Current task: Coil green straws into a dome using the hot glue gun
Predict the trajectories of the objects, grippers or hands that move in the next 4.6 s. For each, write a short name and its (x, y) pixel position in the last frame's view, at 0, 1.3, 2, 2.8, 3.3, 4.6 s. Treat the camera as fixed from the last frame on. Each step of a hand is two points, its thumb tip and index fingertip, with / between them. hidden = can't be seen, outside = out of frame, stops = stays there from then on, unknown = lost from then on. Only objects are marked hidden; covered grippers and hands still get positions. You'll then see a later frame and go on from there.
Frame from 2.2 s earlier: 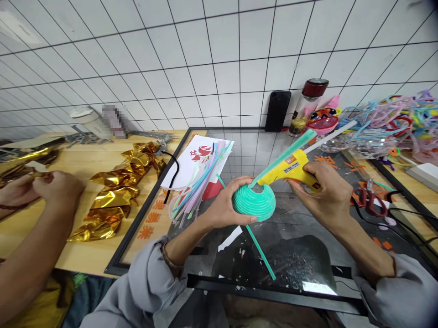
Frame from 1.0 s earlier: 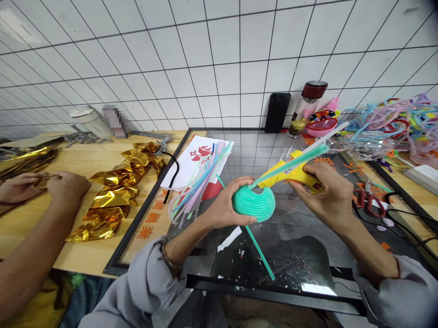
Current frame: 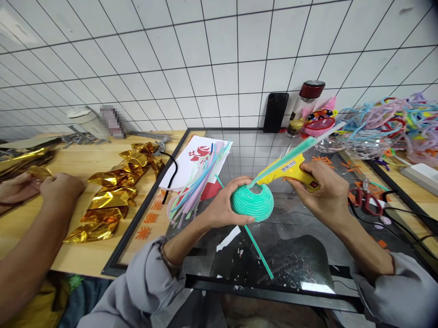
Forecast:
left hand: (255, 224)/(253, 183) (254, 223)/(251, 183) (254, 223)/(252, 185) (258, 228)/(260, 188) stops
right hand: (288, 178)/(295, 173) (287, 179)/(294, 175) (290, 179)/(297, 177) (269, 187)/(265, 189) (268, 192)/(270, 193) (267, 193)/(269, 198)

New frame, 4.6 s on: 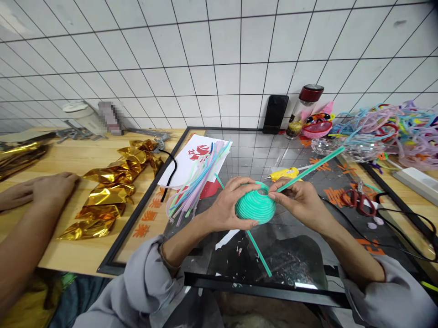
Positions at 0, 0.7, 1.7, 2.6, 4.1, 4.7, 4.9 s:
right hand: (267, 192)/(269, 197) (267, 194)/(269, 197) (266, 192)/(268, 199) (264, 193)/(268, 199) (263, 195)/(255, 192) (267, 193)/(272, 197) (265, 193)/(269, 197)

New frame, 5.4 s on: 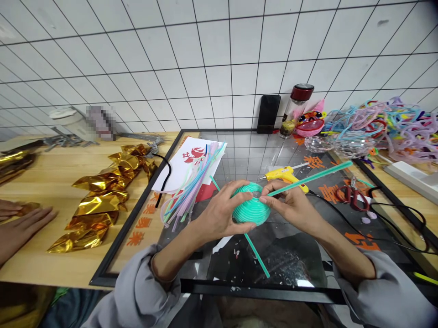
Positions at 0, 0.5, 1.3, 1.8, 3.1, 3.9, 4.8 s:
green coiled straw dome: (250, 205) (249, 203) (246, 201) (246, 201) (245, 198) stops
left hand: (253, 224)/(256, 198) (254, 225)/(253, 197) (246, 223)/(243, 193) (246, 224)/(244, 195) (244, 217)/(242, 185) stops
right hand: (259, 197)/(262, 201) (256, 201)/(258, 206) (282, 181)/(293, 178) (288, 177)/(294, 174) (279, 183)/(284, 174) (281, 182)/(286, 175) (285, 183)/(288, 173)

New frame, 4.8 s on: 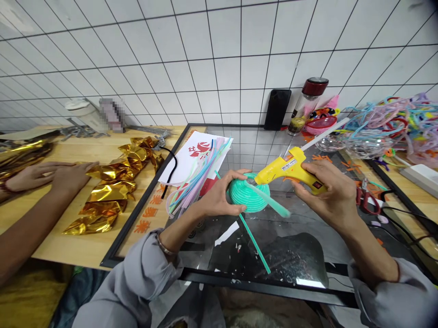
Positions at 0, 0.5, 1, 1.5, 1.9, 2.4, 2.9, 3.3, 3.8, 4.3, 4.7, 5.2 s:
right hand: (292, 181)/(295, 171) (295, 181)/(298, 169) (296, 181)/(299, 170) (292, 181)/(294, 172) (293, 181)/(294, 171) (295, 183)/(298, 171) (297, 183)/(299, 171) (294, 182)/(296, 171) (296, 183)/(297, 172) (294, 173)/(298, 176) (290, 169)/(297, 164) (263, 200)/(256, 200)

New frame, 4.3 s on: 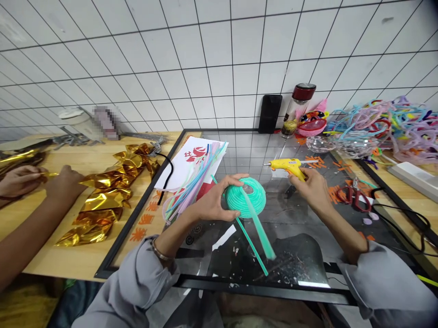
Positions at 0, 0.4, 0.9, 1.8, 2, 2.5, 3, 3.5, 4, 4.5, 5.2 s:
left hand: (241, 220)/(244, 188) (243, 219)/(246, 187) (243, 219)/(246, 188) (244, 221)/(249, 190) (244, 221)/(250, 191) (247, 222)/(250, 191) (247, 220)/(251, 189) (246, 221)/(250, 189) (247, 220)/(250, 189) (247, 221)/(247, 186) (247, 219)/(248, 195)
right hand: (288, 174)/(292, 178) (284, 171)/(291, 165) (256, 203)/(249, 203) (257, 190)/(258, 194) stops

